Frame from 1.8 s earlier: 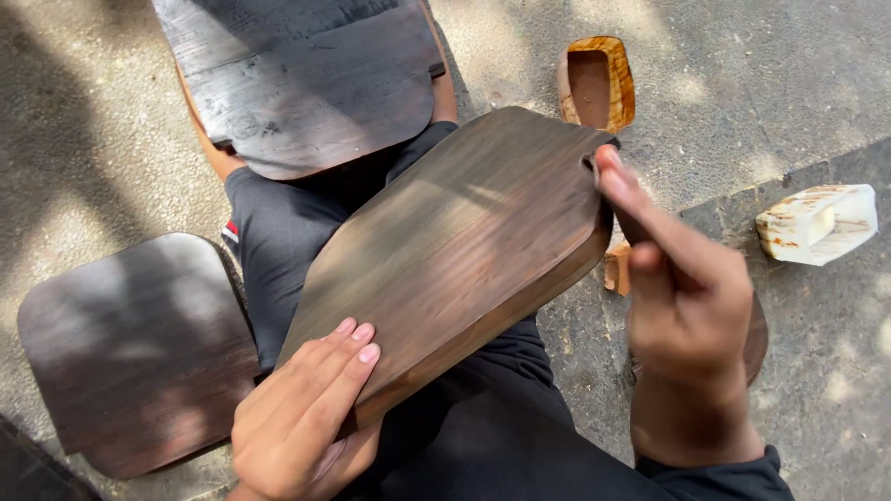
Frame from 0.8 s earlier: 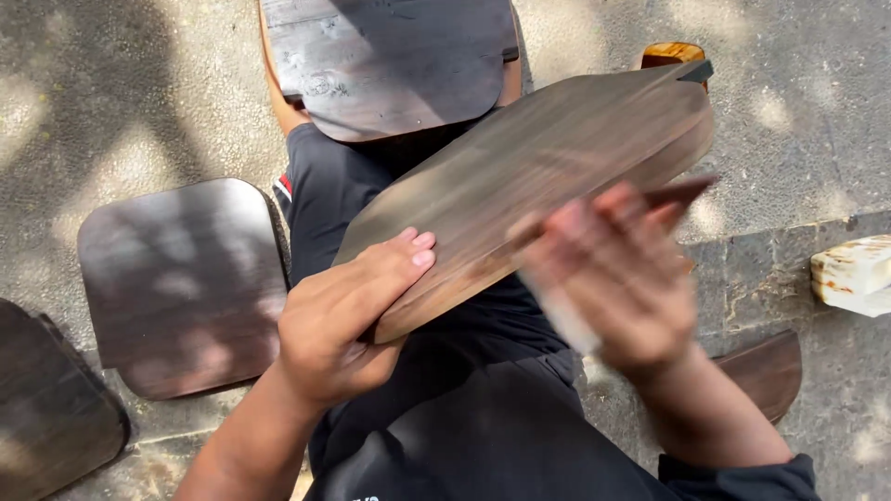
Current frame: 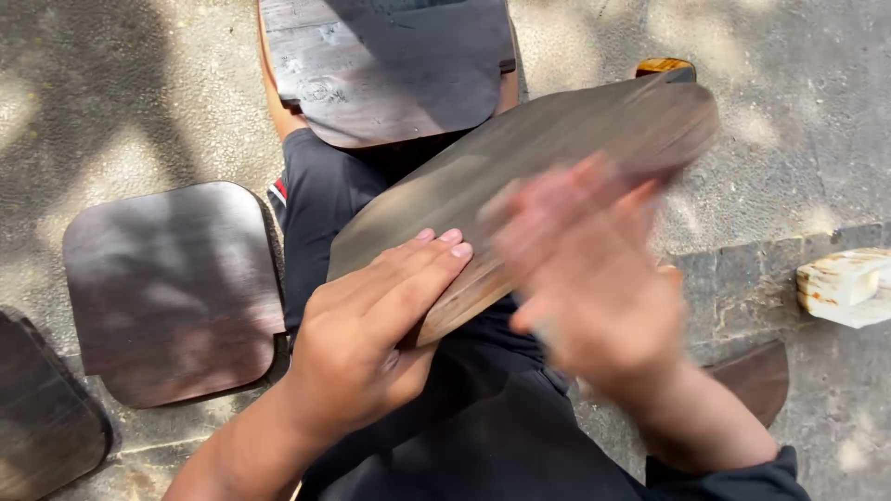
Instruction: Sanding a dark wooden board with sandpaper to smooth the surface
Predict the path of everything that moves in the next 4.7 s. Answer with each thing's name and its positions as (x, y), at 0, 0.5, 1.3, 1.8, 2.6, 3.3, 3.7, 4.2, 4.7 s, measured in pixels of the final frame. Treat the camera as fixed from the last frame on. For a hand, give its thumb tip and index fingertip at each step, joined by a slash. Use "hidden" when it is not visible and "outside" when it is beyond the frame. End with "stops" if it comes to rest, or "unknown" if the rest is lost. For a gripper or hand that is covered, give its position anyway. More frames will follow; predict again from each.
dark brown wooden board: (508, 188) (408, 260) (516, 213) (510, 228) (523, 207) (547, 197) (515, 205) (545, 200) (498, 220)
folded sandpaper: (585, 209) (508, 245) (706, 178) (703, 181) (699, 161) (734, 131) (582, 190) (677, 159) (676, 197)
left hand: (445, 307)/(456, 251) (440, 317)/(446, 296) (362, 289)/(376, 248) (388, 293)/(407, 248) (439, 256)/(438, 232) (487, 232)/(473, 238) (484, 241)/(480, 230) (389, 271)/(408, 222) (442, 259)/(456, 226)
right hand: (563, 250)/(524, 204) (495, 310)/(487, 225) (676, 207)/(678, 148) (648, 223)/(642, 184) (673, 222)/(675, 165) (651, 181)/(636, 143) (524, 248)/(513, 207) (612, 173)/(605, 161) (660, 230)/(660, 145)

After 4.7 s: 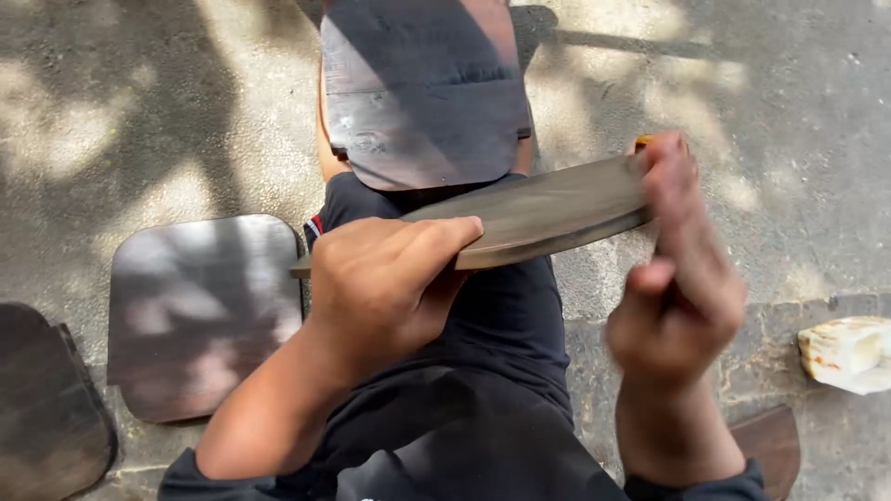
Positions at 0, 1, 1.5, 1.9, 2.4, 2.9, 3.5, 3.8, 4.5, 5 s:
dark brown wooden board: (508, 220) (416, 235) (443, 220) (477, 202) (471, 209) (388, 223) (365, 280) (229, 295) outside (1, 422)
folded sandpaper: (661, 202) (636, 182) (628, 177) (547, 156) (619, 146) (496, 168) (507, 147) (435, 96) hidden hidden
left hand: (457, 255)/(472, 222) (508, 205)/(486, 211) (349, 269)/(353, 229) (425, 244)/(420, 209) (410, 245)/(397, 216) (99, 316)/(153, 255) (244, 370)/(295, 315) (182, 428)/(211, 396) outside (37, 486)/outside
right hand: (647, 229)/(647, 159) (609, 187)/(616, 142) (584, 195)/(591, 165) (496, 227)/(494, 159) (581, 178)/(590, 134) (531, 163)/(509, 140) (365, 172)/(339, 141) (466, 107)/(451, 89) unknown

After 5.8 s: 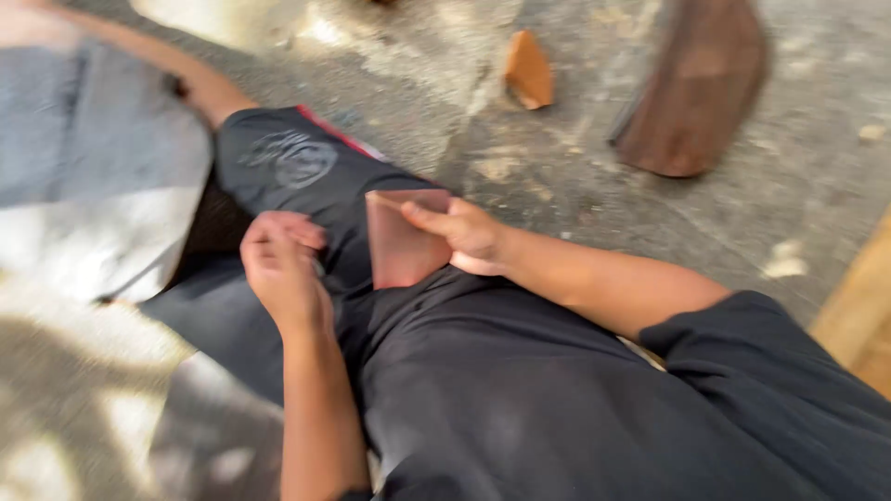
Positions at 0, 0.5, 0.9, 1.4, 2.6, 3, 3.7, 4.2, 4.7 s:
folded sandpaper: (406, 237) (465, 190) (451, 99) (366, 181) (324, 161) (374, 240) (409, 181) (428, 230) (354, 181)
dark grey-sheened wooden board: (91, 167) (147, 127) (273, 252) (292, 234) (264, 262) (255, 247) (269, 249) (270, 244) (268, 253)
left hand: (285, 211)/(302, 230) (184, 204)/(190, 206) (119, 345)/(127, 307) (206, 320)/(227, 276) (310, 307)/(297, 292) (308, 304)/(296, 290) (306, 297)/(282, 296) (305, 302)/(289, 289) (308, 301)/(292, 287)
right hand: (411, 202)/(395, 202) (474, 155)/(455, 160) (453, 112)/(421, 87) (383, 206)/(350, 198) (350, 198)/(313, 182) (399, 245)/(352, 237) (427, 227)/(415, 222) (439, 241)/(413, 238) (378, 203)/(339, 190)

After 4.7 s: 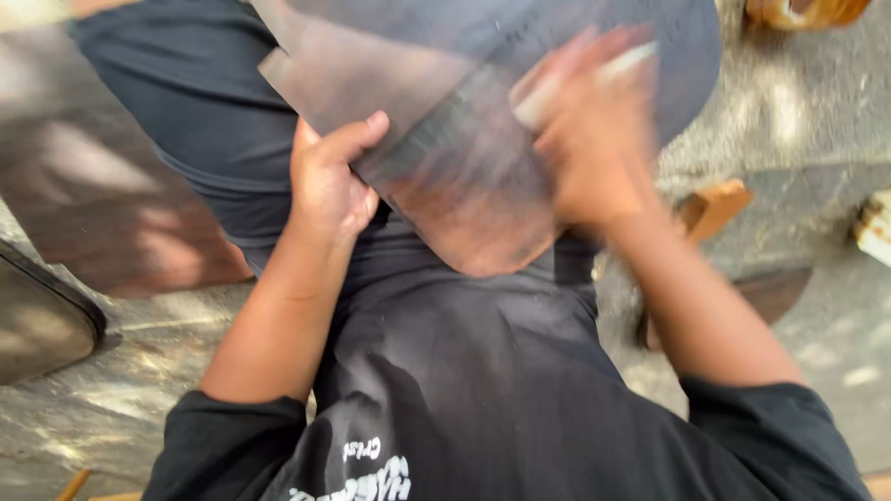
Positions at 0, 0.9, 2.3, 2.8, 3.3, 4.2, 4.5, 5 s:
folded sandpaper: (582, 77) (483, 40) hidden hidden outside outside outside (575, 168)
dark grey-sheened wooden board: (487, 84) (484, 76) (513, 72) (517, 78) (528, 61) (518, 56) (514, 57) (500, 31)
left hand: (371, 128)/(355, 81) (389, 150)/(370, 100) (412, 169)/(392, 113) (415, 179)/(394, 124) (417, 176)/(397, 123) (407, 159)/(385, 104) (400, 151)/(376, 91) (394, 134)/(355, 71)
right hand: (564, 121)/(563, 69) (501, 88)/(471, 30) unknown

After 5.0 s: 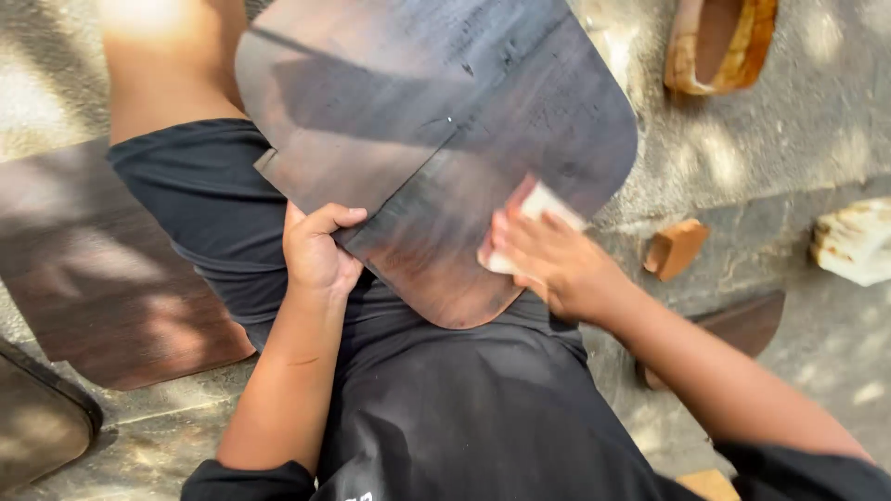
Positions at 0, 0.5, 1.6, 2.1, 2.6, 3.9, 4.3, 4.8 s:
folded sandpaper: (529, 227) (576, 191) (560, 125) (524, 79) (482, 27) outside outside outside
dark grey-sheened wooden board: (443, 128) (425, 138) (433, 144) (435, 143) (454, 134) (477, 145) (446, 136) (435, 115)
left hand: (362, 220)/(324, 172) (332, 219)/(302, 162) (332, 229)/(315, 170) (350, 236)/(334, 182) (353, 229)/(335, 174) (362, 224)/(346, 169) (357, 217)/(326, 168) (346, 201)/(312, 154)
right hand: (532, 217)/(528, 188) (579, 229)/(566, 186) (540, 165)/(542, 118) (521, 98)/(512, 55) (489, 85)/(449, 45) (464, 28)/outside (496, 18)/outside (521, 28)/outside

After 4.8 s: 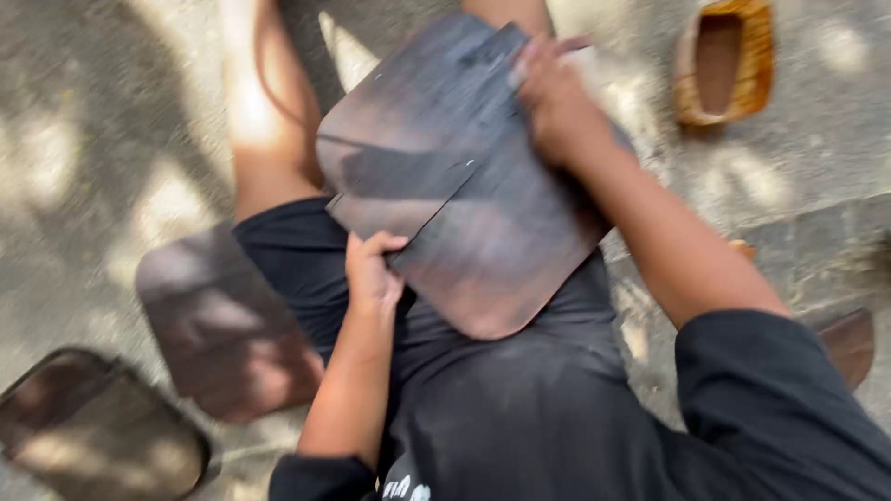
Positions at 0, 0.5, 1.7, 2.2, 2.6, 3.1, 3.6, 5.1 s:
folded sandpaper: (554, 64) (558, 113) (414, 108) (537, 19) outside outside (542, 160) (537, 163)
dark grey-sheened wooden board: (473, 174) (482, 173) (492, 163) (470, 165) (470, 167) (475, 166) (465, 141) (474, 167)
left hand: (406, 246)/(380, 212) (408, 236)/(387, 200) (410, 219)/(396, 190) (404, 233)/(391, 199) (402, 233)/(391, 198) (402, 236)/(391, 204) (373, 82)/(371, 58) (341, 108)/(355, 100)
right hand: (530, 100)/(525, 77) (559, 133)/(549, 122) (416, 136)/(393, 100) (541, 31)/outside (533, 10)/outside (560, 18)/(542, 18) (517, 185)/(530, 133) (522, 192)/(532, 170)

